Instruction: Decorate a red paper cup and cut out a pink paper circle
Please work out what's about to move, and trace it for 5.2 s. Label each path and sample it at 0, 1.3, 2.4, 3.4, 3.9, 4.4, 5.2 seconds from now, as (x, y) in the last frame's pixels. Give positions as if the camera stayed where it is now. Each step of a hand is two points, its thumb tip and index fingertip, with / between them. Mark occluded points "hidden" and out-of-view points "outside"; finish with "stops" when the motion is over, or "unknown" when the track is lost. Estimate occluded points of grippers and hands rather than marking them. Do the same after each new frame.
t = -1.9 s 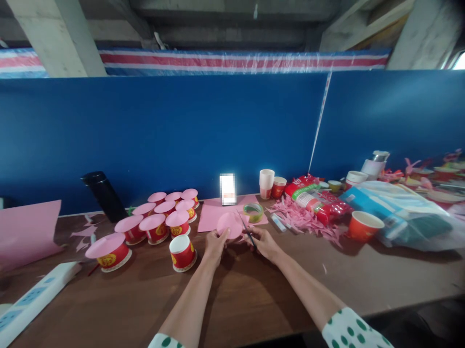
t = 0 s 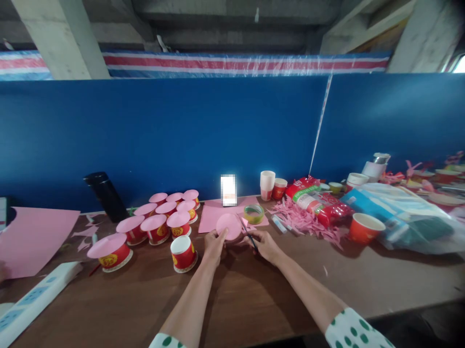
black-handled scissors: (250, 237) (253, 234) (244, 230) (254, 228) (254, 231) stops
left hand: (229, 228)/(226, 237) (230, 229)/(229, 230) (234, 227)/(231, 230) (230, 222)/(231, 222) (232, 224)/(233, 224) stops
right hand: (244, 237)/(243, 238) (247, 235)/(246, 230) (241, 237)/(237, 230) (252, 230)/(248, 229) (250, 232)/(246, 231) stops

